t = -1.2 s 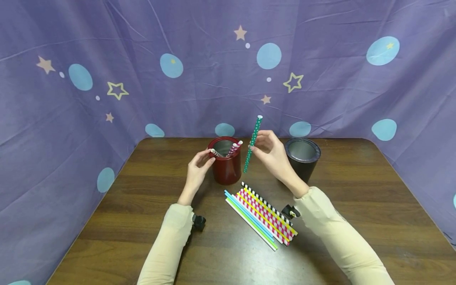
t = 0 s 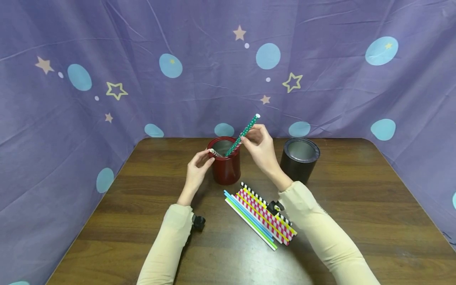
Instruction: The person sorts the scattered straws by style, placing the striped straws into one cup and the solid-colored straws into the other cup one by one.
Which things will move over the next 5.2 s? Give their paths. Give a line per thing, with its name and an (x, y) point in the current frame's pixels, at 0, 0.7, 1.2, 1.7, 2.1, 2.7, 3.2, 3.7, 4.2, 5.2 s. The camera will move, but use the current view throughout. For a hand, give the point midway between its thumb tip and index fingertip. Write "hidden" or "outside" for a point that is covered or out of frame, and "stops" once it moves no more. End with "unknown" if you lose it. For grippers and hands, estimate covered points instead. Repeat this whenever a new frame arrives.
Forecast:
green polka-dot straw: (239, 140) (228, 153) stops
right hand: (239, 134) (236, 139) (239, 150) (243, 165) (248, 177) (253, 189) (255, 197) stops

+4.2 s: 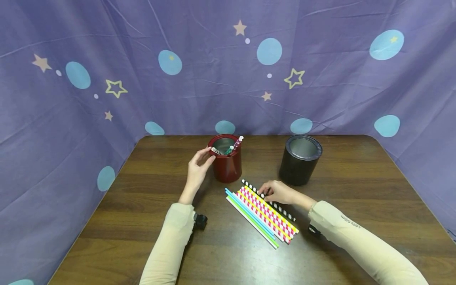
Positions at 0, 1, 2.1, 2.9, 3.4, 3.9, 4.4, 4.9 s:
black-and-white striped straw: (268, 199) (269, 199) (269, 188) (268, 178) (264, 169) (258, 160) (256, 149) (257, 138)
right hand: (256, 197) (257, 196) (258, 184) (258, 173) (257, 164) (252, 155) (252, 148) (252, 140)

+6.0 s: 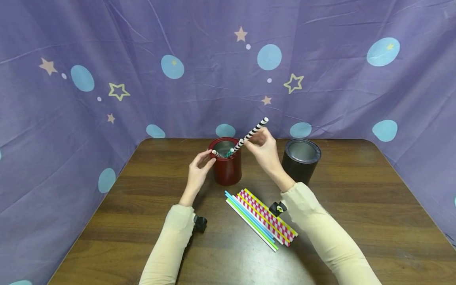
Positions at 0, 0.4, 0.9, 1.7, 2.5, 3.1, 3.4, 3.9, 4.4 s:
black-and-white striped straw: (247, 138) (243, 139) (236, 149) (226, 154) stops
right hand: (243, 138) (238, 139) (235, 142) (244, 155) (247, 180) (250, 194) (252, 197) (253, 201) (253, 203)

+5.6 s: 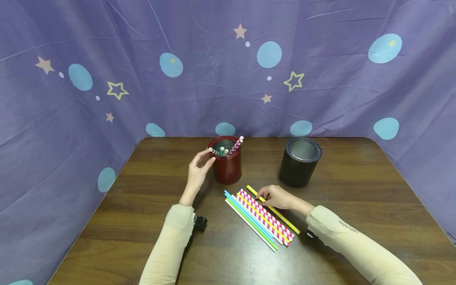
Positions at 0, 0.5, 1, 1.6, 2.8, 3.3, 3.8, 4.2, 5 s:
yellow patterned straw: (273, 209) (272, 203) (270, 196) (266, 187) (255, 158) (251, 146) (252, 139) (251, 135) (240, 140)
right hand: (255, 201) (255, 193) (255, 186) (252, 173) (248, 147) (248, 141) (250, 136) (249, 133) (238, 136)

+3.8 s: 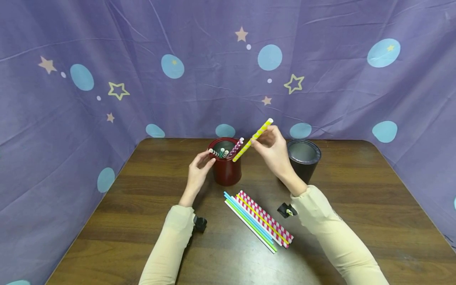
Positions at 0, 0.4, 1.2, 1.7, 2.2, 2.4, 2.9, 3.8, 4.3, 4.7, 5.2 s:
yellow patterned straw: (252, 140) (252, 136) (241, 141) (236, 148) stops
right hand: (251, 138) (250, 134) (238, 138) (240, 140) (242, 156) (242, 161) (242, 176) (247, 198) (249, 202) (249, 205) (250, 206)

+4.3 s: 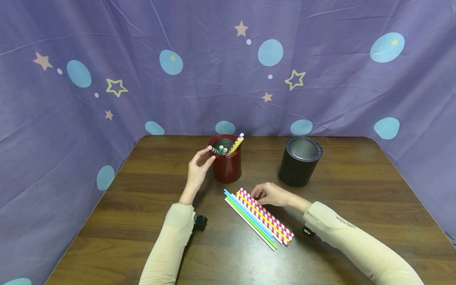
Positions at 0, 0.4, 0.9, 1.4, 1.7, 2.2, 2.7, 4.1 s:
red-and-white striped straw: (266, 211) (267, 211) (268, 211) (268, 209) (269, 208) (269, 204) (268, 198) (265, 178)
right hand: (249, 200) (249, 203) (250, 204) (251, 203) (252, 201) (253, 195) (253, 188) (254, 167)

